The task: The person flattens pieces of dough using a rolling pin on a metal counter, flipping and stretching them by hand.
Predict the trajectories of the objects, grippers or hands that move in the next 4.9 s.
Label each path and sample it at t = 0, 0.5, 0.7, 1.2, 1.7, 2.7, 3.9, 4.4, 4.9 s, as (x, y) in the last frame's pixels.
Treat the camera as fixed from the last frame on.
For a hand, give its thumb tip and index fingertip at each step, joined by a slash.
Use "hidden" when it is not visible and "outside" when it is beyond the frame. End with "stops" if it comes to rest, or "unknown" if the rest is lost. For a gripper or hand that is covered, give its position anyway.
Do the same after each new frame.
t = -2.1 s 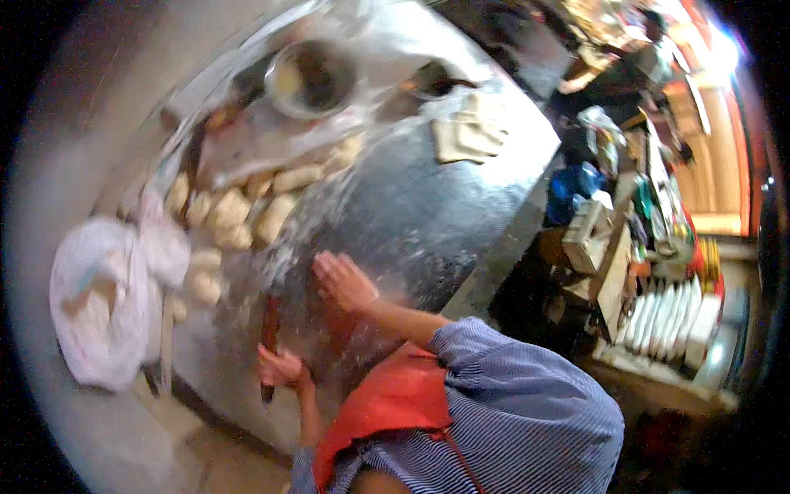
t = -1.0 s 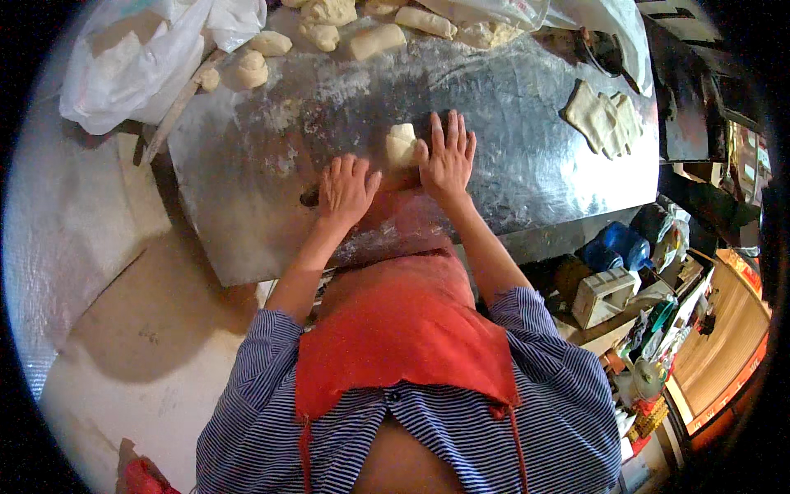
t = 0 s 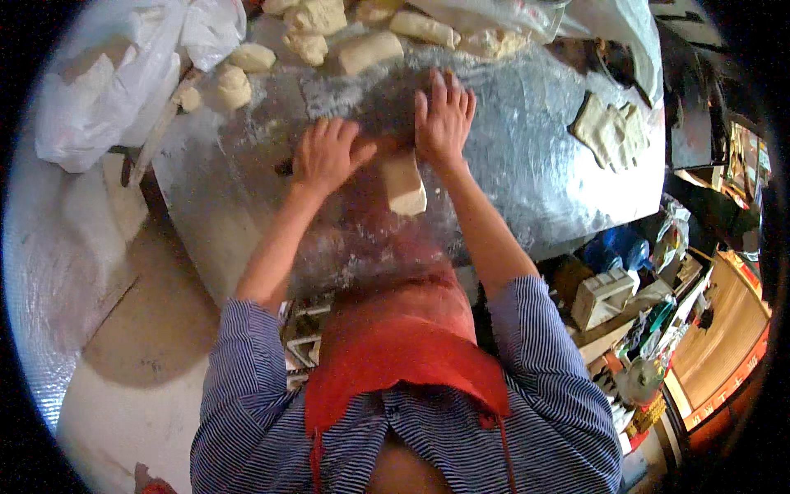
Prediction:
dark wooden rolling pin: (364, 149) (387, 135) (347, 157) (365, 163) (375, 161) (309, 158) (376, 187) (366, 163) (361, 196)
piece of pale dough: (402, 179) (400, 173) (388, 172) (390, 171) (395, 170) (396, 175) (396, 173) (399, 174) (391, 161)
left hand: (372, 150)/(353, 133) (400, 142)/(393, 123) (359, 173)/(346, 153) (381, 172)/(369, 157) (386, 169)/(371, 152) (317, 170)/(300, 149) (382, 174)/(364, 137) (379, 139)/(360, 103) (358, 207)/(359, 178)
right hand: (420, 95)/(437, 70) (399, 197)/(419, 183) (414, 168)/(428, 159) (397, 164)/(404, 155) (398, 164)/(403, 156) (394, 172)/(413, 152) (409, 157)/(426, 123) (393, 119)/(414, 88) (404, 176)/(408, 155)

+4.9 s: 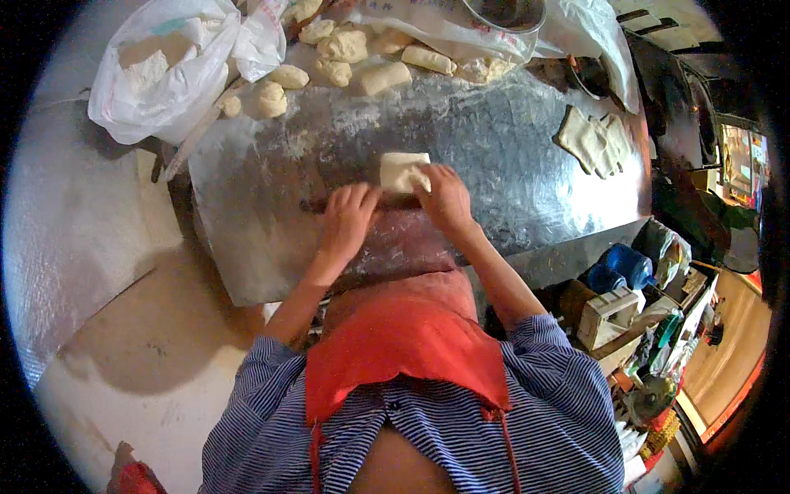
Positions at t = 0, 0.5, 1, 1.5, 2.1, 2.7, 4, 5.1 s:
dark wooden rolling pin: (378, 203) (386, 185) (383, 153) (376, 178) (388, 156) (385, 169) (396, 225) (393, 154)
left hand: (374, 213)/(376, 187) (387, 173)/(375, 140) (385, 125)/(371, 93) (386, 186)/(373, 155) (389, 140)/(377, 111) (388, 174)/(382, 143) (391, 230)/(400, 216) (395, 148)/(391, 122)
right hand: (414, 185)/(418, 168) (416, 163)/(435, 134) (409, 122)/(427, 92) (399, 165)/(414, 153) (425, 126)/(447, 102) (418, 160)/(430, 132) (442, 180)/(453, 169) (422, 122)/(446, 95)

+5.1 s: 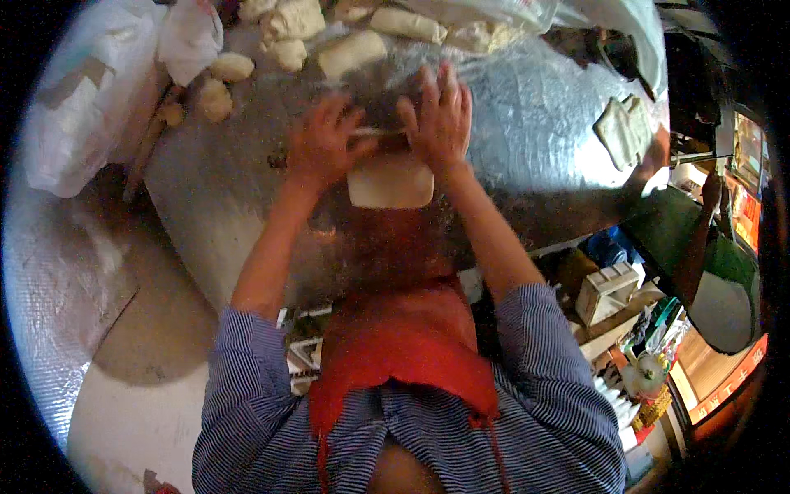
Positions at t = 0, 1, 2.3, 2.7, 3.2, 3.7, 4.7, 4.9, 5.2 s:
dark wooden rolling pin: (364, 147) (357, 148) (394, 96) (324, 151) (277, 187) (277, 178) (366, 202) (367, 215) (355, 165)
piece of pale dough: (390, 170) (383, 172) (458, 121) (559, 112) stops
piece of pale dough: (352, 54) (352, 54) (352, 54) (352, 54) (337, 67) (396, 158) (388, 176) (389, 177) (396, 184)
left hand: (366, 137)/(358, 106) (354, 136)/(334, 104) (412, 116)/(400, 77) (320, 165)/(317, 138) (280, 201)/(262, 188) (288, 188)/(269, 167) (374, 180)/(357, 170) (379, 220)/(365, 203) (365, 177)/(346, 154)
right hand: (398, 102)/(428, 67) (406, 91)/(440, 62) (492, 141)/(499, 130) (494, 142)/(501, 130) (332, 80)/(336, 68) (389, 171)/(391, 150) (412, 144)/(435, 115) (412, 179)/(428, 151) (406, 107)/(425, 78)

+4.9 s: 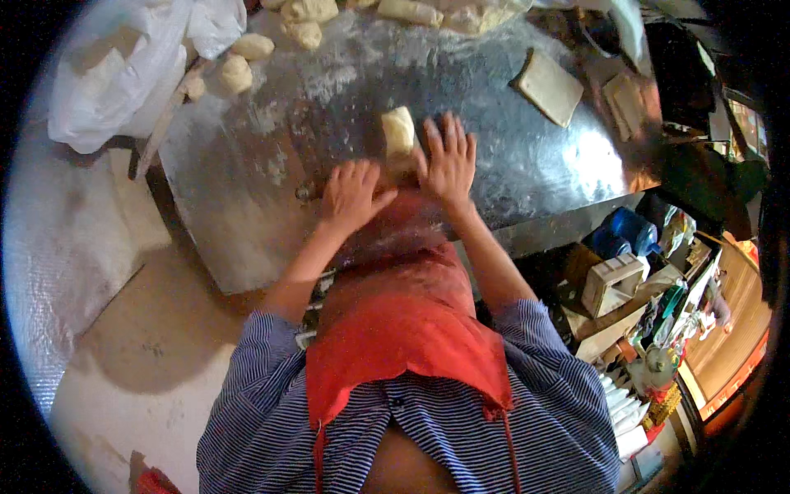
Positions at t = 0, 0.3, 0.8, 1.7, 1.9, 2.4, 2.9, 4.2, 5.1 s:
dark wooden rolling pin: (375, 183) (365, 133) (358, 122) (384, 142) (356, 140) (365, 146) (372, 145) (368, 146) (364, 110)
piece of pale dough: (397, 138) (404, 143) (404, 142) (413, 131) (394, 142) (399, 139) (391, 125) (383, 125) (391, 117)
left hand: (387, 188)/(373, 172) (374, 147)/(356, 125) (368, 116)/(350, 99) (398, 143)/(382, 129) (375, 140)/(360, 123) (380, 151)/(377, 121) (382, 131)/(367, 97) (368, 129)/(350, 99) (363, 75)/(350, 45)
right hand: (418, 148)/(433, 123) (412, 80)/(429, 56) (407, 58)/(420, 41) (411, 138)/(418, 133) (401, 126)/(414, 108) (407, 99)/(427, 71) (405, 111)/(420, 84) (400, 116)/(420, 85) (377, 82)/(391, 51)

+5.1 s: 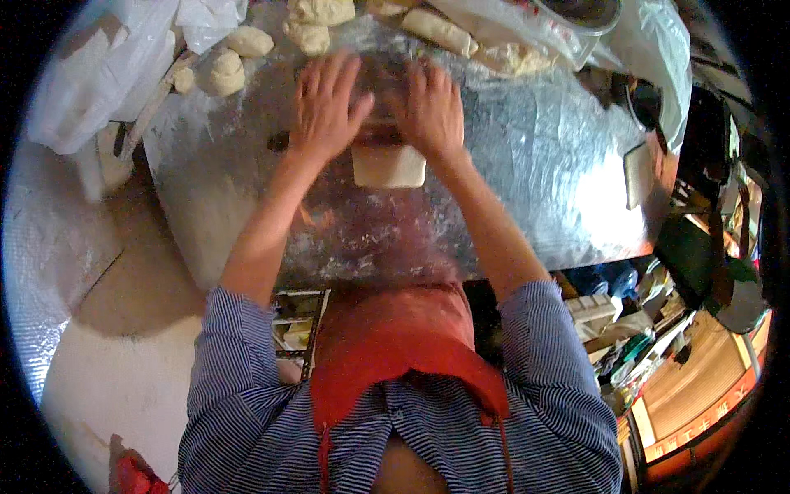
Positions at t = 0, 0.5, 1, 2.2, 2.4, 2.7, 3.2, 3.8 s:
dark wooden rolling pin: (363, 135) (352, 220) (361, 184) (369, 242) (381, 250) (384, 167) (387, 146) (380, 151)
piece of pale dough: (389, 159) (402, 154) (397, 157) (363, 154) (400, 159) (410, 154) (410, 171) (405, 160)
left hand: (368, 94)/(359, 56) (351, 231)/(362, 211) (369, 185)/(362, 154) (367, 250)/(374, 231) (363, 263)/(376, 245) (388, 166)/(391, 132) (396, 121)/(389, 79) (397, 160)/(381, 107)
right hand: (382, 105)/(406, 71) (422, 181)/(436, 169) (399, 169)/(425, 131) (361, 149)/(368, 145) (429, 178)/(438, 168) (441, 149)/(473, 128) (446, 103)/(480, 80) (422, 134)/(440, 100)

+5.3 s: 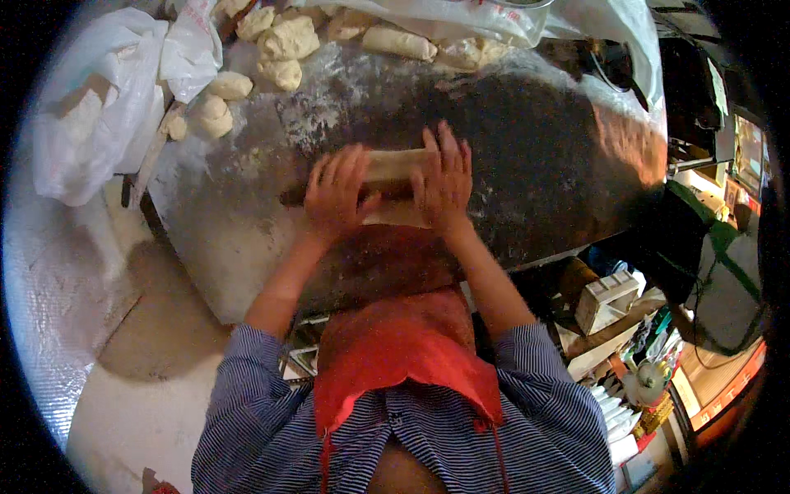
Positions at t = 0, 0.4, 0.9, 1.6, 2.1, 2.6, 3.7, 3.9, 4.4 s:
dark wooden rolling pin: (368, 191) (380, 172) (366, 142) (295, 197) (288, 199) (279, 184) (275, 174) stops
piece of pale dough: (396, 188) (397, 189) (402, 173) (560, 125) stops
piece of pale dough: (399, 43) (399, 43) (399, 43) (399, 43) (394, 78) (399, 163) stops
left hand: (375, 188)/(362, 154) (379, 163)/(367, 129) (381, 152)/(370, 125) (299, 208)/(282, 192) (292, 208)/(274, 193) (281, 191)/(263, 176) (278, 184)/(261, 168) stops
right hand: (410, 164)/(429, 131) (404, 146)/(419, 111) (437, 151)/(443, 138) (423, 91)/(426, 71) (392, 97)/(406, 73) (435, 175)/(459, 149) unknown

